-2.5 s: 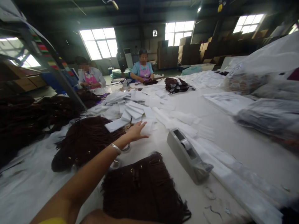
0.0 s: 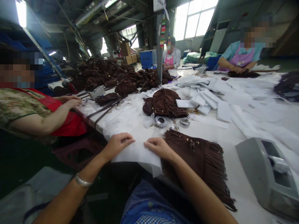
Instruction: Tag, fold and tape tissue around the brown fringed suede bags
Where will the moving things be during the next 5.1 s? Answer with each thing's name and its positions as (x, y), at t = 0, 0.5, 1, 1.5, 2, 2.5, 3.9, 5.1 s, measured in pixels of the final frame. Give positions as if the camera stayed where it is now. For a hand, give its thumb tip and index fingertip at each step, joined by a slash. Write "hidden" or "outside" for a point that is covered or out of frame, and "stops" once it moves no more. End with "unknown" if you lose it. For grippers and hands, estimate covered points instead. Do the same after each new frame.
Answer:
white tissue wrapping sheet: (139, 152) (144, 155) (144, 154) (157, 148) (174, 123) (169, 123) (198, 181) (194, 165)
white tissue offcut: hidden (130, 157) (128, 156) (143, 145) (180, 97) hidden hidden hidden
left hand: (136, 140)/(134, 142) (140, 143)/(141, 137) (144, 143)/(145, 139) (150, 135)/(150, 135) (182, 90)/(178, 88) (166, 121)/(163, 114) (194, 156)/(190, 161) (195, 150)/(194, 159)
right hand: (144, 144)/(147, 150) (146, 141)/(148, 149) (145, 145)/(145, 148) (154, 135)/(154, 137) (185, 122)/(184, 124) (177, 122)/(178, 121) (210, 179)/(210, 183) (201, 163)/(200, 164)

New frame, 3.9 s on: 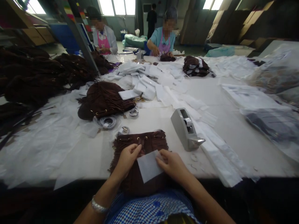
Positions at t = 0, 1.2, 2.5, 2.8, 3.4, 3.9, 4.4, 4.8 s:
white tissue wrapping sheet: (150, 166) (145, 154) (143, 159) (140, 160) stops
left hand: (144, 145)/(143, 151) (142, 141)/(143, 149) (141, 155)/(139, 151) (140, 157)/(138, 153) (136, 159)/(137, 155) (138, 162)/(141, 154) (137, 163)/(138, 160) (140, 162)/(139, 156)
right hand: (157, 158)/(158, 161) (150, 148)/(150, 149) (153, 148)/(148, 154) (143, 155)/(144, 156) (138, 155)/(144, 160) (141, 154)/(143, 160) (140, 155)/(141, 160) (139, 156)/(140, 159)

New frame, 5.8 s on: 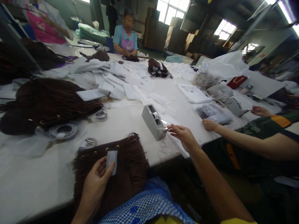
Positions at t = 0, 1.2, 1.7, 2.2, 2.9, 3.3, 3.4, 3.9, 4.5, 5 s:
left hand: (114, 160)/(110, 156) (111, 164)/(111, 156) (110, 163)/(112, 155) (113, 163)/(112, 156) (113, 164)/(111, 156) (112, 165)/(111, 157) (112, 166)/(111, 157) (114, 171)/(111, 157) (111, 170)/(109, 156) (91, 166)/(91, 156)
right hand: (172, 125)/(168, 128) (111, 156)/(112, 137) (119, 154)/(120, 135) (162, 123)/(162, 126) (167, 133)/(167, 134) (164, 136)/(165, 136) (159, 139)/(160, 140) (108, 167)/(116, 171) (120, 160)/(120, 147) (120, 176)/(113, 170)

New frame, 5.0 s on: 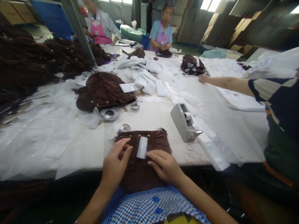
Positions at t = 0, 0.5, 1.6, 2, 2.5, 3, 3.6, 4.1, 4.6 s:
brown fringed suede bag: (143, 160) (141, 158) (142, 155) (144, 155) (144, 136) (146, 134) stops
white tissue wrapping sheet: (143, 147) (142, 147) (143, 145) (146, 149) (146, 122) (149, 121) stops
left hand: (130, 146)/(130, 138) (130, 127)/(131, 124) (135, 134)/(134, 134) (137, 136)/(131, 138) (141, 115)/(136, 117) (140, 122)/(142, 117) (131, 155)/(129, 136) (141, 148)/(141, 149) (130, 161)/(141, 152)
right hand: (151, 162)/(146, 155) (145, 134)/(143, 130) (146, 131)/(150, 132) (148, 132)/(154, 136) (149, 113)/(153, 118) (155, 150)/(153, 137) (169, 149)/(165, 138) (154, 147)/(150, 148) (162, 154)/(153, 149)

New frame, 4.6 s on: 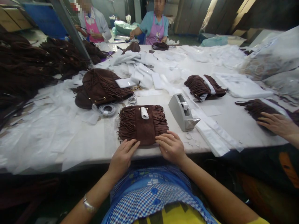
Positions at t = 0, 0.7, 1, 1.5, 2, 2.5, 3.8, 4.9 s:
white rectangular foam pad: (157, 82) (157, 82) (157, 82) (156, 80) (159, 71) (149, 123) hidden hidden
left hand: (129, 152)/(140, 143) (138, 139)/(137, 127) (139, 141)/(150, 133) (144, 145)/(149, 138) (142, 142)/(149, 139) (134, 143)/(146, 135) (139, 145)/(148, 137) (139, 148)/(150, 141)
right hand: (159, 143)/(150, 138) (153, 139)/(151, 127) (153, 140)/(151, 128) (153, 82)/(155, 78) (160, 69)/(159, 71) (165, 133)/(159, 126) (161, 146)/(156, 144) (200, 121)/(203, 120)

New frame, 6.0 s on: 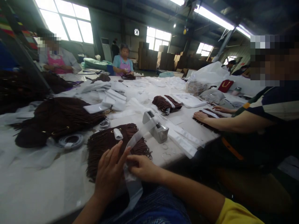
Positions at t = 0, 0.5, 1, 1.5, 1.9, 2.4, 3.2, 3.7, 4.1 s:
long translucent tissue strip: (133, 144) (131, 140) (124, 138) (119, 135) (120, 132) (131, 131) (122, 139) (124, 145) (117, 143)
left hand: (122, 160)/(129, 147) (119, 162)/(124, 152) (118, 162)/(127, 159) (118, 167)/(127, 153) (121, 158)/(125, 146) (122, 157)/(126, 151) (119, 155)/(123, 149) (118, 158)/(120, 158) (119, 158)/(122, 156)
right hand: (130, 169)/(121, 162) (143, 133)/(143, 136) (123, 113)/(122, 113) (110, 105)/(107, 101) (106, 115)/(107, 109) (137, 136)/(134, 126) (125, 164)/(115, 168) (124, 129)/(126, 127) (113, 125)/(112, 118)

